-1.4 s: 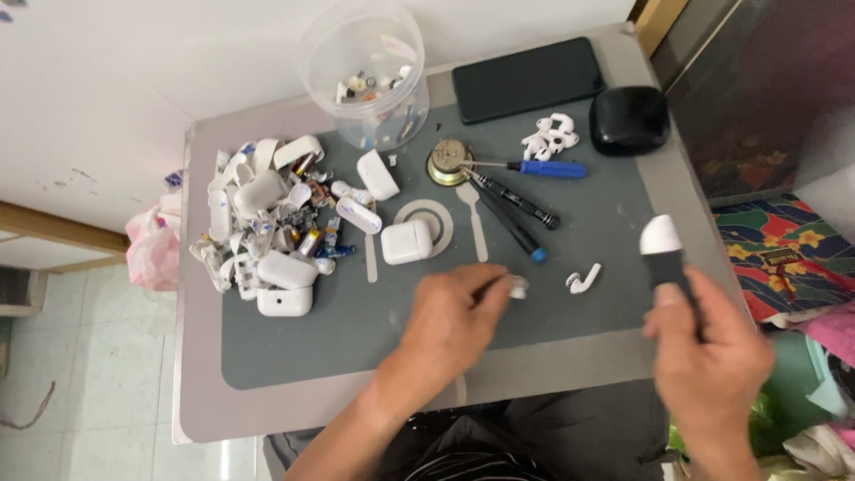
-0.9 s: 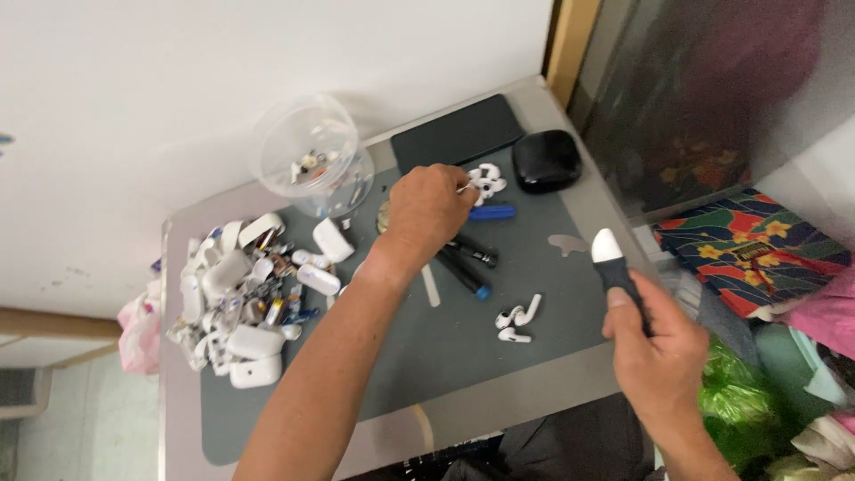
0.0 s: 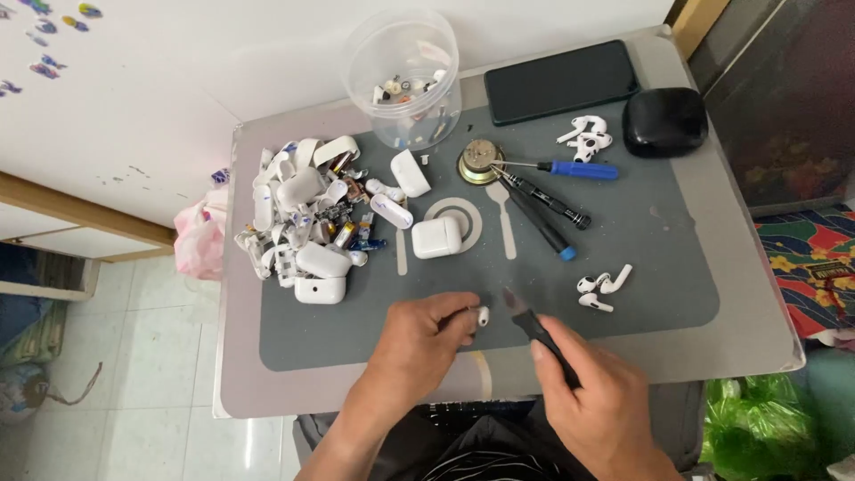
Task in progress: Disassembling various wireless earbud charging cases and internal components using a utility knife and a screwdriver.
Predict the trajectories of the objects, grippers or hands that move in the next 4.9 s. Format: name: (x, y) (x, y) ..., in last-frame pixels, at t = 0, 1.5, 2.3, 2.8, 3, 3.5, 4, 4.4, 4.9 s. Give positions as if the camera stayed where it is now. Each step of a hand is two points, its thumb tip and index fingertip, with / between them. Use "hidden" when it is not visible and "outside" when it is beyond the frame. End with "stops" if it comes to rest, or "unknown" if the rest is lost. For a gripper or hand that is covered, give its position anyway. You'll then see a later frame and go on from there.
black-handled pry knife: (537, 334) (526, 325) (511, 318) (646, 298) (752, 265) (740, 250) (742, 253) (764, 252) (506, 343)
white earbud: (481, 315) (492, 296) (492, 294) (524, 297) (537, 298) (568, 301) stops
white earbud cap: hidden hidden (498, 256) (497, 230) (518, 241) (575, 271) stops
white earbud: hidden hidden hidden hidden hidden (607, 143) (593, 121) (490, 281) (470, 311)
left hand: (475, 315)/(481, 313) (488, 295)/(491, 285) (491, 296)/(493, 287) (493, 254)/(493, 247) (503, 238)/(494, 246) (569, 168)/(561, 184) (562, 137)/(569, 141) (498, 275)/(486, 280) (469, 296)/(451, 324)
right hand: (541, 350)/(546, 322) (534, 344)/(537, 321) (523, 340)/(526, 317) (648, 319)/(659, 288) (748, 281)/(743, 262) (741, 265)/(738, 240) (743, 269)/(741, 242) (753, 274)/(740, 279) (518, 360)/(513, 325)

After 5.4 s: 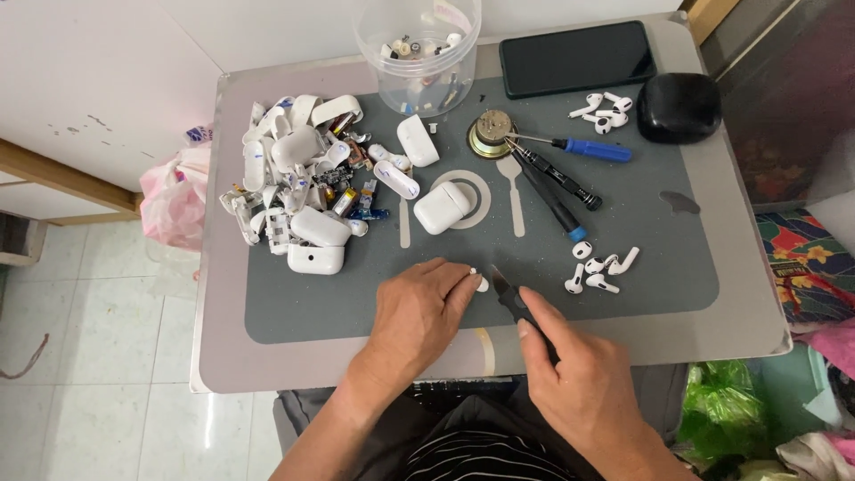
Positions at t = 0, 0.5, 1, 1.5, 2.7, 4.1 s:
black-handled pry knife: (518, 309) (509, 309) (491, 284) (490, 276) (777, 247) (521, 318)
white earbud: (480, 281) (480, 280) (480, 279) (480, 276) (557, 279) (557, 279)
white earbud: (594, 100) (594, 100) (594, 100) (594, 100) (594, 100) (468, 287)
left hand: (475, 277)/(471, 280) (478, 277)/(473, 280) (480, 278)/(472, 283) (477, 274)/(471, 284) (579, 174)/(586, 162) (464, 284)/(459, 292)
right hand: (526, 330)/(524, 295) (519, 329)/(517, 296) (512, 316)/(508, 285) (514, 310)/(507, 277) (769, 266)/(797, 227) (532, 334)/(530, 304)

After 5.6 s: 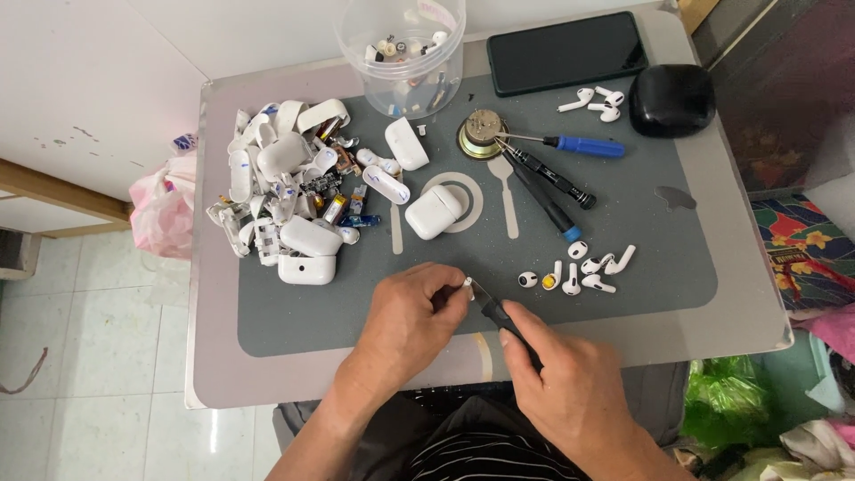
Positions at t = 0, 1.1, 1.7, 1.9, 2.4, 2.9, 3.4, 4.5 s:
black-handled pry knife: (502, 319) (778, 244) (783, 239) (787, 239) (629, 305) (486, 315) (487, 305) (508, 301)
white earbud: (469, 287) (514, 266) (570, 255) stops
white earbud: (577, 100) (577, 100) (575, 97) (578, 88) (448, 284) (450, 285) stops
left hand: (465, 287)/(461, 296) (518, 275)/(527, 267) (557, 105)/(547, 113) (560, 102)/(544, 110) (440, 290)/(453, 286) (441, 289)/(452, 291) (454, 276)/(456, 277) (446, 273)/(450, 285)
right hand: (509, 337)/(509, 307) (773, 266)/(791, 233) (783, 256)/(790, 231) (787, 256)/(794, 233) (630, 328)/(627, 314) (495, 340)/(494, 303) (495, 330)/(497, 293) (515, 323)/(517, 287)

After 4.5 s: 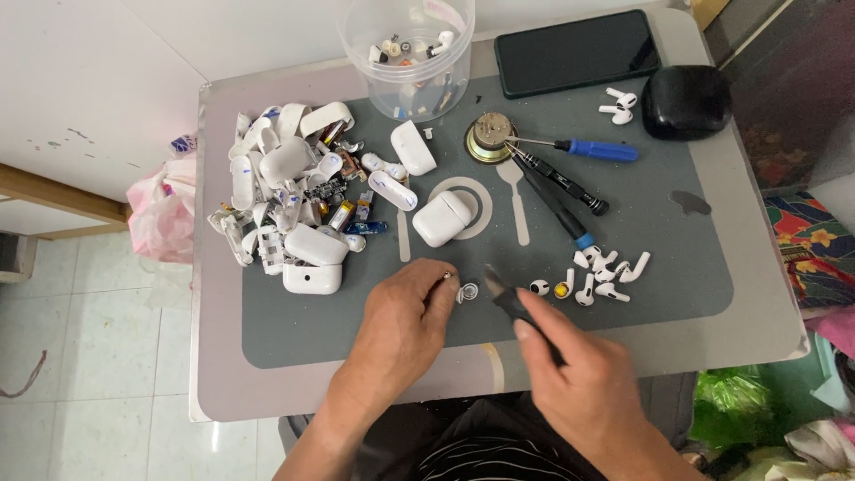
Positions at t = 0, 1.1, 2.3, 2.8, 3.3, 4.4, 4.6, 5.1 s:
black-handled pry knife: (517, 310) (777, 244) (507, 326) (497, 323) (510, 318) (501, 328) (495, 322) (526, 329)
white earbud: (464, 290) (637, 249) stops
white earbud: (617, 115) (613, 118) (480, 287) (479, 304) (468, 313) (470, 307) stops
left hand: (454, 282)/(458, 294) (593, 116)/(579, 130) (446, 304)/(448, 326) (461, 322)/(456, 347) (467, 297)/(442, 320) (467, 294)/(466, 301) (466, 290)/(455, 314) (462, 294)/(466, 299)
right hand: (525, 332)/(527, 295) (779, 262)/(793, 232) (517, 344)/(515, 317) (513, 344)/(509, 318) (518, 340)/(518, 308) (510, 346)/(511, 317) (507, 347)/(511, 316) (538, 353)/(541, 318)

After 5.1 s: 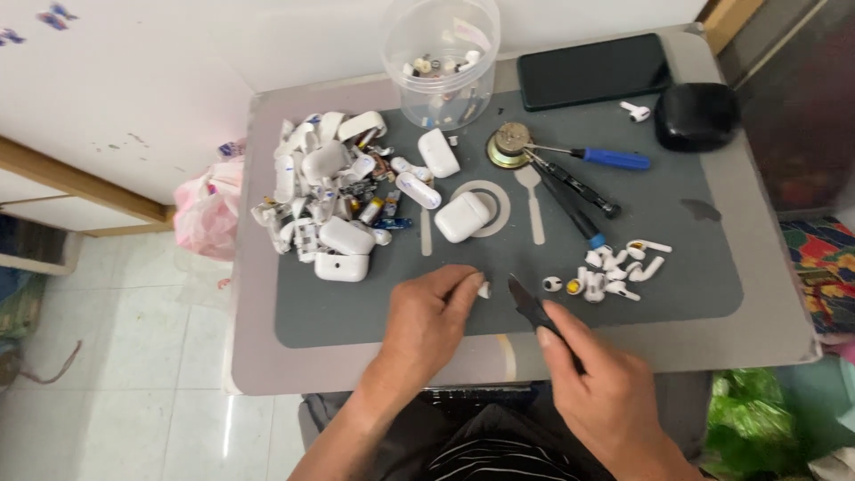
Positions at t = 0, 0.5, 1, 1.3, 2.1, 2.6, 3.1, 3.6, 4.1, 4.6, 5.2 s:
black-handled pry knife: (537, 317) (793, 258) (778, 232) (784, 232) (508, 317) (496, 317) (489, 312) (529, 320) (776, 269) (719, 261) (729, 263)
white earbud charging case: (462, 216) (462, 216) (462, 216) (462, 216) (462, 216) (462, 216) (462, 216) (462, 216) (462, 216) (476, 221) (469, 293)
white earbud: (482, 289) (563, 266) hidden hidden hidden hidden hidden hidden hidden hidden hidden
white earbud: (636, 111) (636, 111) (636, 111) (631, 113) (535, 212) (462, 288) (464, 286) (460, 293) (582, 242) stops
left hand: (478, 279)/(482, 286) (558, 247)/(565, 252) (628, 153)/(620, 155) (604, 112)/(602, 126) (453, 313)/(456, 320) (459, 289)/(450, 312) (464, 285)/(468, 299) (451, 291)/(459, 302) (540, 243)/(545, 226) (480, 245)/(481, 193) (475, 314)/(462, 264)
right hand: (548, 339)/(551, 306) (797, 273)/(811, 244) (785, 246)/(791, 222) (788, 247)/(798, 221) (531, 342)/(520, 309) (511, 338)/(506, 307) (502, 331)/(500, 302) (538, 338)/(538, 303) (764, 274)/(778, 242) (728, 260)/(732, 244) (478, 309)/(473, 286)

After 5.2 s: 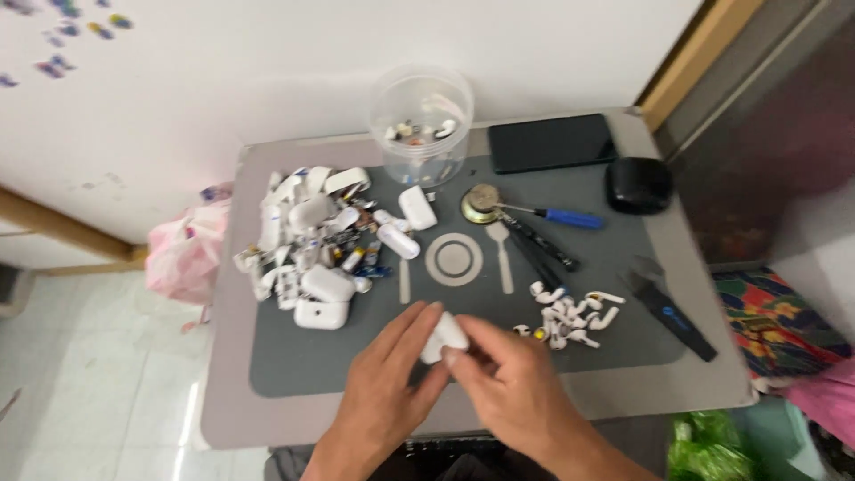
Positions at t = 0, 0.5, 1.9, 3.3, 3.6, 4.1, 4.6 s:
white earbud charging case: (444, 338) (432, 344) (396, 328) (412, 339) (417, 344) (415, 347) (426, 346)
blue-handled screwdriver: (557, 215) (557, 215) (556, 210) (510, 384) (496, 389) (492, 397) (455, 370)
left hand: (449, 358)/(437, 311) (437, 376)/(415, 321) (414, 348)/(390, 295) (421, 359)/(411, 303) (431, 362)/(414, 302) stops
right hand: (452, 353)/(447, 331) (471, 331)/(467, 336) (565, 220)/(548, 196) (506, 394)/(487, 355) (488, 402)/(468, 366) (485, 408)/(465, 373) (474, 399)/(456, 368)

